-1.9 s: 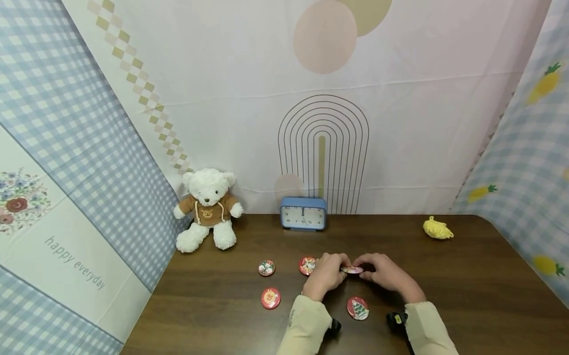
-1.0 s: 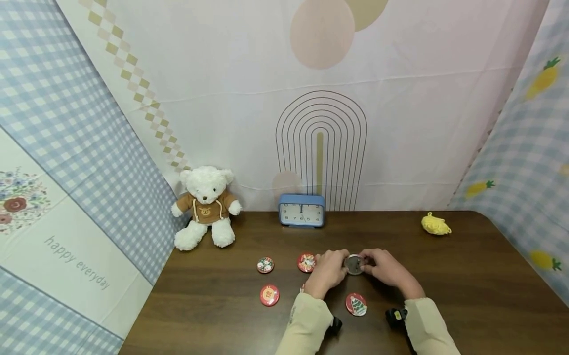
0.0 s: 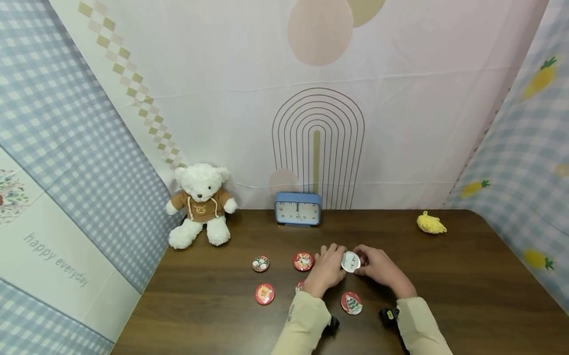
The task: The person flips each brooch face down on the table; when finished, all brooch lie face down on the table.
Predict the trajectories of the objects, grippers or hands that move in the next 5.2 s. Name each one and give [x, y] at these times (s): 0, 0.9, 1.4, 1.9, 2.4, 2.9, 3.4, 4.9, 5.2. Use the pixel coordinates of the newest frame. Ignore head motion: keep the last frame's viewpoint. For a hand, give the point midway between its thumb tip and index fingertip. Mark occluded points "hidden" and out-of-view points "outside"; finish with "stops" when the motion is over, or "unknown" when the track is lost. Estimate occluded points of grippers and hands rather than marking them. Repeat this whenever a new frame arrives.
left hand: [348, 261] [349, 260] [347, 255] [339, 244] [325, 238] [305, 238] [300, 246] [304, 258] [303, 258]
right hand: [355, 262] [355, 261] [356, 250] [353, 239] [342, 237] [325, 238] [313, 245] [310, 264] [308, 262]

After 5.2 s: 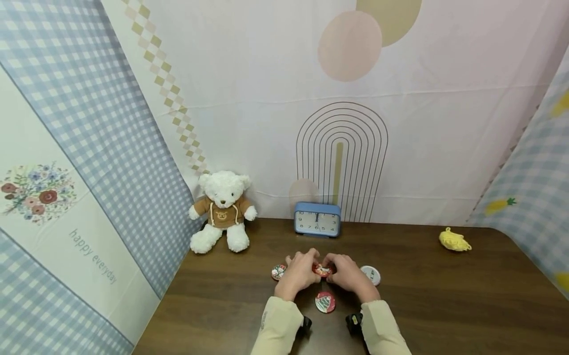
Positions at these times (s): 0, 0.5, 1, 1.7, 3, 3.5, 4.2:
left hand: [322, 267] [320, 270] [317, 269] [320, 270] [322, 270] [314, 251] [296, 249]
right hand: [328, 272] [329, 270] [327, 268] [329, 267] [329, 265] [325, 253] [309, 250]

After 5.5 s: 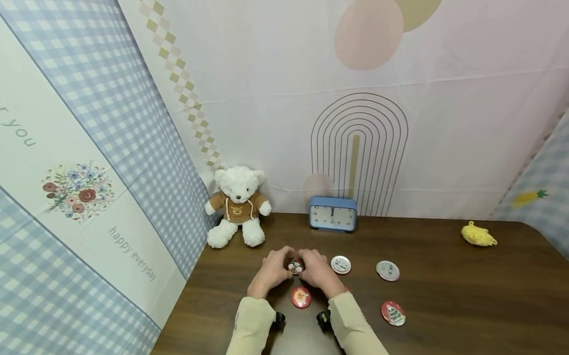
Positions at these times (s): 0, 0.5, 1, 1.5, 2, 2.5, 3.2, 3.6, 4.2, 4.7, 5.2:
left hand: [295, 263] [296, 267] [295, 266] [294, 266] [296, 262] [297, 262] [297, 261] [295, 255] [293, 259] [293, 279] [297, 295]
right hand: [300, 267] [301, 270] [300, 265] [304, 262] [303, 261] [303, 263] [303, 263] [302, 254] [305, 271] [304, 289] [308, 300]

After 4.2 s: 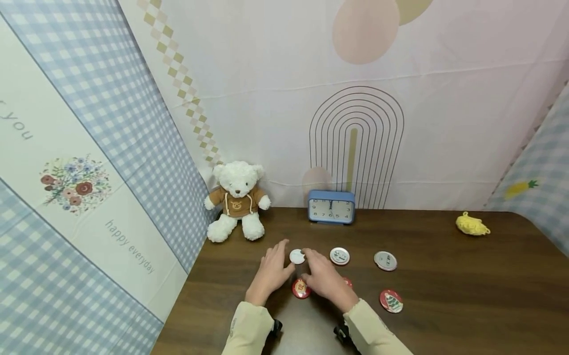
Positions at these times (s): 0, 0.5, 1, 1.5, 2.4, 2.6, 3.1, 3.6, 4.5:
left hand: [293, 252] [292, 271] [297, 287] [299, 289] [296, 288] [295, 287] [295, 285] stops
right hand: [304, 263] [304, 281] [308, 291] [306, 292] [305, 288] stops

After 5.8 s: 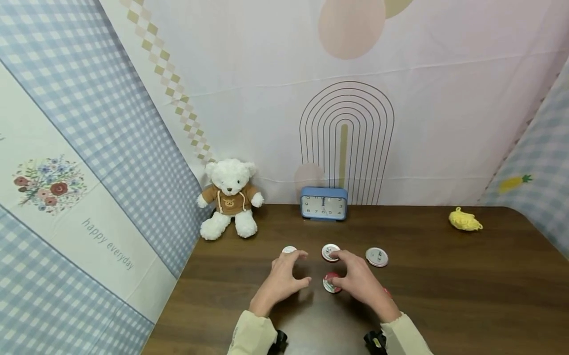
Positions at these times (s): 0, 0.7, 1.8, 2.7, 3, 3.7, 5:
left hand: [310, 266] [324, 279] [328, 286] stops
right hand: [332, 267] [340, 283] [341, 288] [339, 286] stops

